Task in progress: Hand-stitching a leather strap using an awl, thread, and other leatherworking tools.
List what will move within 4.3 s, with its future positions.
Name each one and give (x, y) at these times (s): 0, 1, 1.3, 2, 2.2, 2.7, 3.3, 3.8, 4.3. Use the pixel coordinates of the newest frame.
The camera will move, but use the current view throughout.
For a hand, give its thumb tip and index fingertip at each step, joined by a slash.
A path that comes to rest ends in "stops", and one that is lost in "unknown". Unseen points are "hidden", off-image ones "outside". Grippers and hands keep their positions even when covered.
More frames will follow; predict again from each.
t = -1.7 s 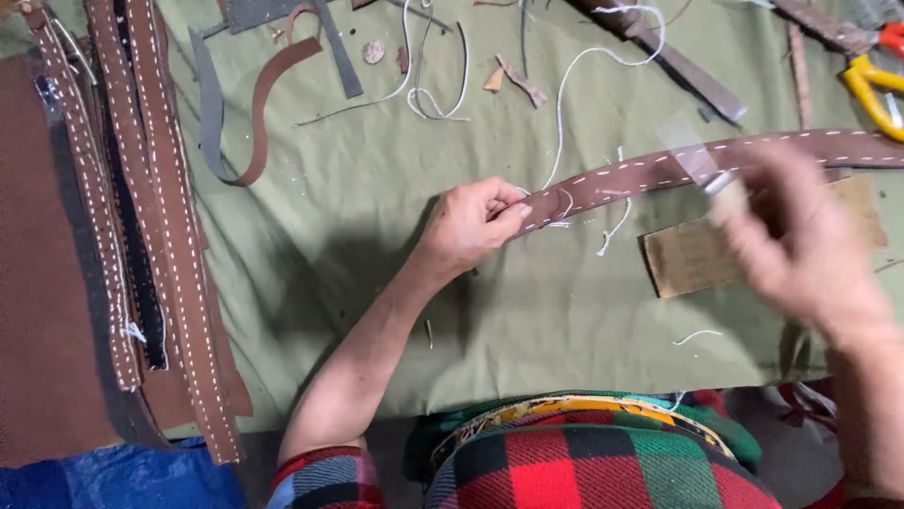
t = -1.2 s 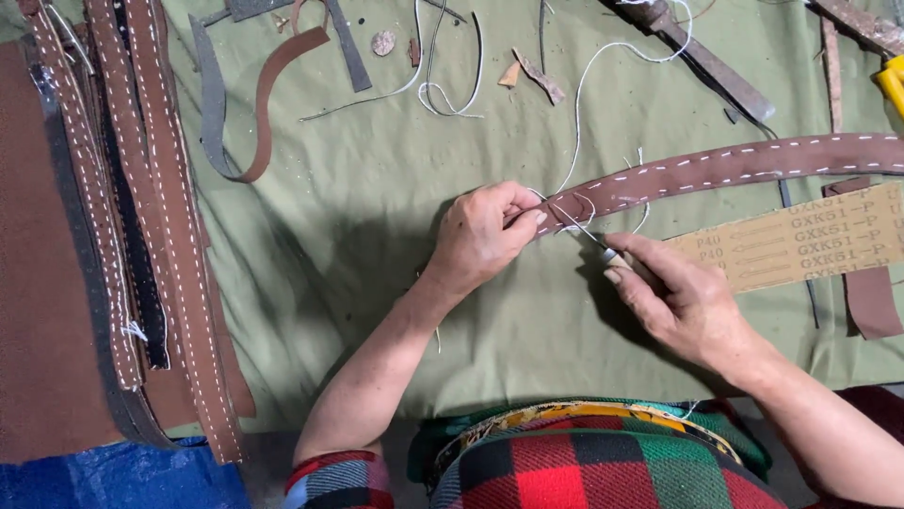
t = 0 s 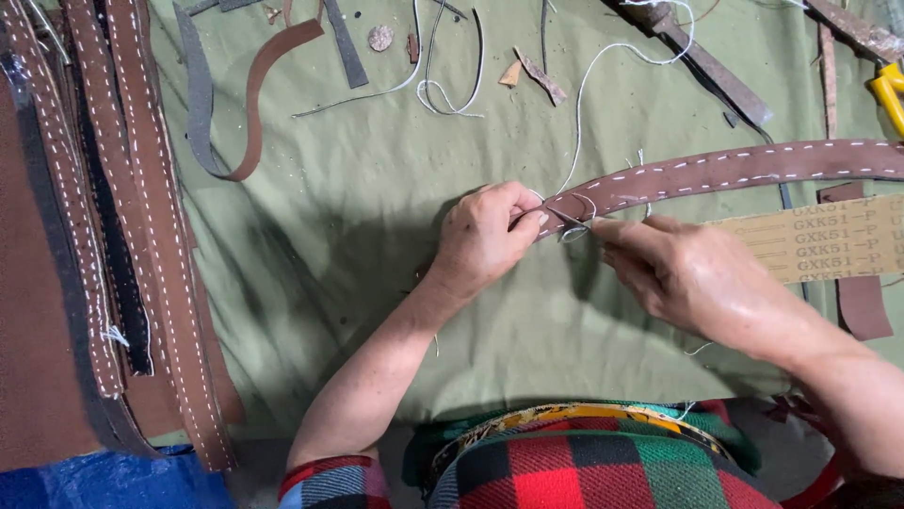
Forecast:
brown leather strap with white stitching: (678, 177) (745, 162) (721, 162) (702, 186) (697, 187) (822, 191) (628, 197) (693, 190) (799, 179)
awl with pale wooden handle: (600, 233) hidden hidden (548, 187) (546, 191) (543, 203) (548, 199) (557, 198) (568, 210)
chisel with dark wooden handle: (681, 40) (681, 40) (681, 40) outside outside (592, 200) (691, 153) (706, 21) (688, 67)
left hand: (535, 216)/(531, 214) (539, 211)/(534, 214) (550, 219)/(539, 212) (558, 211)/(558, 191) (554, 211)/(555, 193) (550, 214)/(540, 221) (553, 210)/(561, 207) (559, 217)/(563, 191) (556, 233)/(567, 200)
right hand: (612, 261)/(593, 227) (558, 195)/(574, 209) (507, 201)/(532, 228) (601, 11)/outside outside (614, 235)/(565, 163) (654, 232)/(675, 90) (653, 67)/outside (577, 166)/(560, 135)

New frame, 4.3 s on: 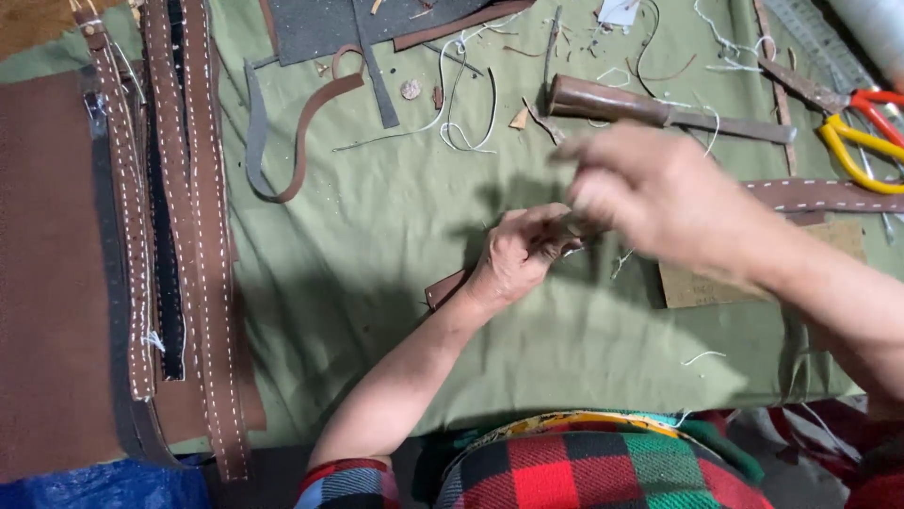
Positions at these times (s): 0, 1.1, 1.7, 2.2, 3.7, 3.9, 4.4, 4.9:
brown leather strap with white stitching: (763, 197) (687, 202) (684, 205) stops
awl with pale wooden handle: (572, 226) (609, 290) (607, 286) (609, 282) (598, 277) (598, 274) (597, 267) (593, 263)
left hand: (562, 245)/(571, 218) (553, 244)/(551, 239) (556, 245)/(545, 252) (554, 237)/(550, 240) (552, 238)/(545, 240) stops
right hand: (580, 179)/(565, 158) (624, 291)/(593, 292) (619, 289)/(597, 279) (622, 287)/(602, 279) (593, 285)/(590, 264) (596, 283)/(591, 271) (587, 285)/(591, 258) (578, 280)/(583, 252)

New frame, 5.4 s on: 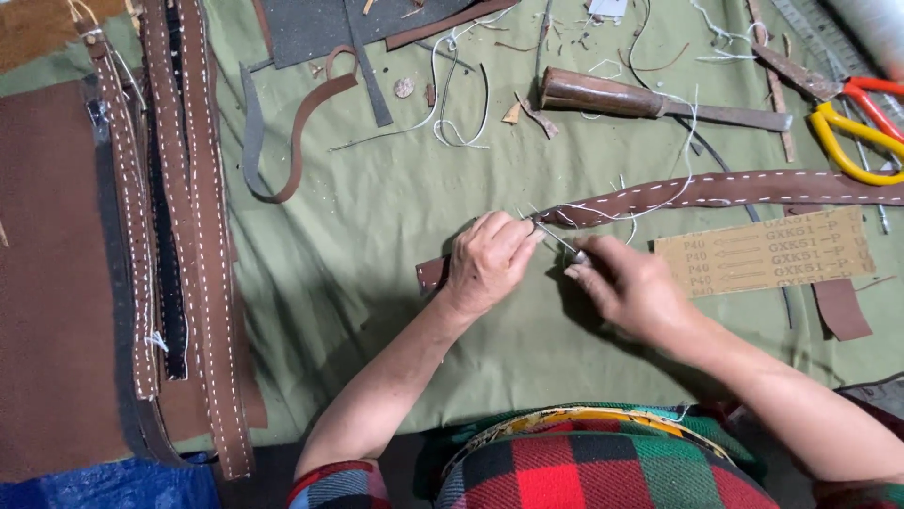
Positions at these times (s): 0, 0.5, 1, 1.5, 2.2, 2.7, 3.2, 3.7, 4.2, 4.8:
awl with pale wooden handle: (582, 259) (581, 260) (583, 261) (581, 262) (583, 276) (586, 277) (585, 276) (585, 280) stops
long white thread: (688, 164) (688, 164) (688, 164) (688, 164) (696, 171) (477, 215) (421, 216) (407, 211) (410, 207) (413, 205)
left hand: (536, 232)/(533, 231) (536, 232)/(532, 233) (537, 234)/(534, 232) (538, 233)/(536, 229) (533, 233)/(558, 209) (446, 215)/(450, 216) (384, 156)/(398, 140) (539, 241)/(544, 236) (537, 244)/(537, 243) (555, 235)/(552, 234)
right hand: (572, 268)/(574, 252) (573, 273)/(575, 253) (572, 269)/(573, 250) (568, 276)/(569, 250) (587, 280)/(573, 286) (589, 282)/(575, 287) (589, 281)/(575, 287) (590, 283)/(574, 288) (588, 287)/(574, 291) (582, 288)/(573, 290)

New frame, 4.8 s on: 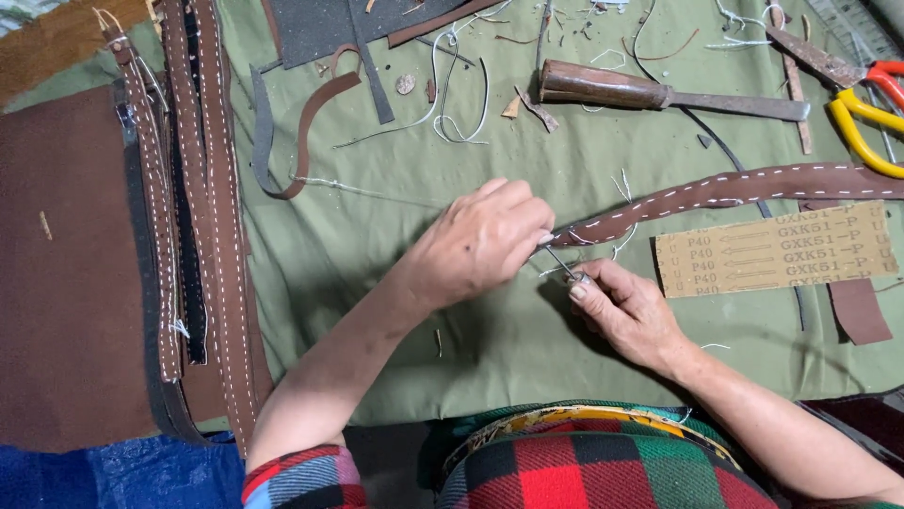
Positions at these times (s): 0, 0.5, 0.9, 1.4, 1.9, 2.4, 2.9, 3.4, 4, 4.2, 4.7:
brown leather strap with white stitching: (671, 199) (672, 190) (668, 195) (670, 196) (676, 198) (673, 189) (676, 180) stops
awl with pale wooden handle: (578, 279) (582, 275) (576, 279) (591, 302) (596, 305) (597, 295) (600, 274) (597, 265) (606, 273) stops
left hand: (542, 230)/(539, 229) (525, 234)/(527, 232) (546, 247)/(524, 252) (546, 240)/(528, 248) (549, 242)/(532, 251) (552, 238)/(535, 248) (558, 234)/(576, 219) (552, 219)/(565, 202) (551, 226)/(559, 202) (551, 228)/(552, 201) (551, 233)/(543, 202)
right hand: (577, 283)/(569, 285) (584, 280)/(569, 283) (581, 283)/(568, 287) (603, 287)/(575, 308) (607, 297)/(582, 308) (595, 302)/(589, 297) (610, 285)/(595, 279) (603, 268)/(594, 277) (605, 283)/(601, 265) (612, 284)/(602, 273) (603, 285)/(601, 271)

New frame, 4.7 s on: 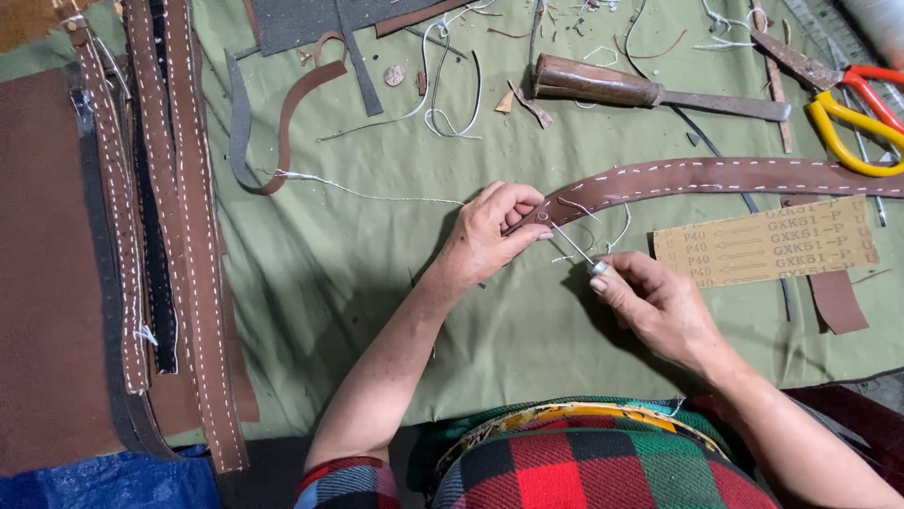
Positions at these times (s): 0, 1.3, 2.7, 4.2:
brown leather strap with white stitching: (664, 177) (654, 180) (693, 178) (658, 186)
awl with pale wooden handle: (600, 269) hidden (622, 183) (589, 265)
long white thread: (403, 199) (717, 192) (752, 211) (752, 211)
left hand: (546, 231)/(539, 200) (543, 231)/(536, 205) (509, 222)/(518, 215) (517, 220)/(523, 214)
right hand: (599, 283)/(596, 269) (800, 220)/(780, 213) (596, 200)/(610, 155) (580, 275)/(576, 250)

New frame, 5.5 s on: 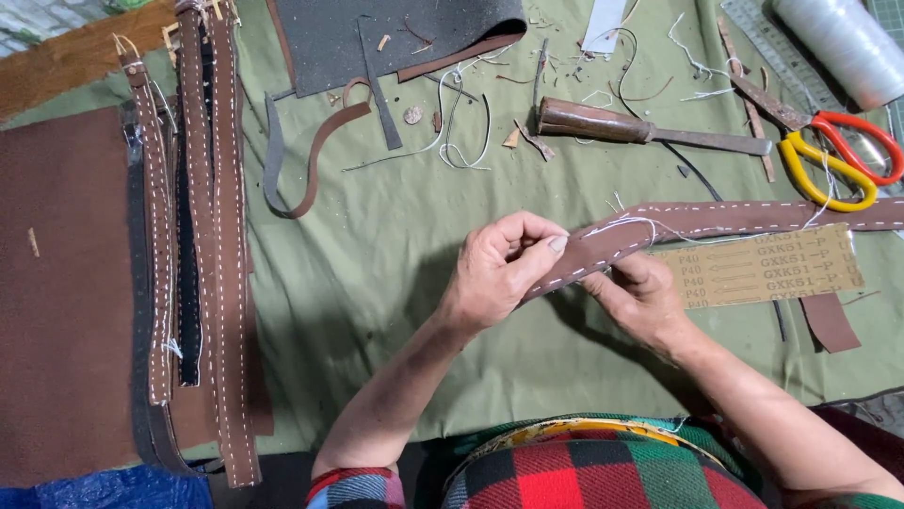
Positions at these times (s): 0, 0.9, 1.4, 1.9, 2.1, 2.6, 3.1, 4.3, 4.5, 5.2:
brown leather strap with white stitching: (675, 221) (696, 216) (695, 212) (689, 208) (688, 206) (679, 204) (675, 194) (665, 178) (692, 183) (701, 175)
left hand: (559, 241)/(567, 237) (590, 250)/(597, 245) (585, 253)/(597, 273) (583, 250)/(590, 274) (583, 250)/(587, 273) (574, 245)/(575, 265) (604, 256)/(589, 261) (600, 222)/(582, 229) (583, 234)/(576, 237) (563, 206)/(567, 190)
right hand: (582, 278)/(580, 256) (623, 229)/(586, 240) (609, 224)/(590, 232) (608, 233)/(585, 235) (610, 229)/(586, 236) (596, 227)/(575, 240) (598, 231)/(572, 238) (600, 205)/(558, 213) (637, 192)/(569, 208) (662, 209)/(659, 198)

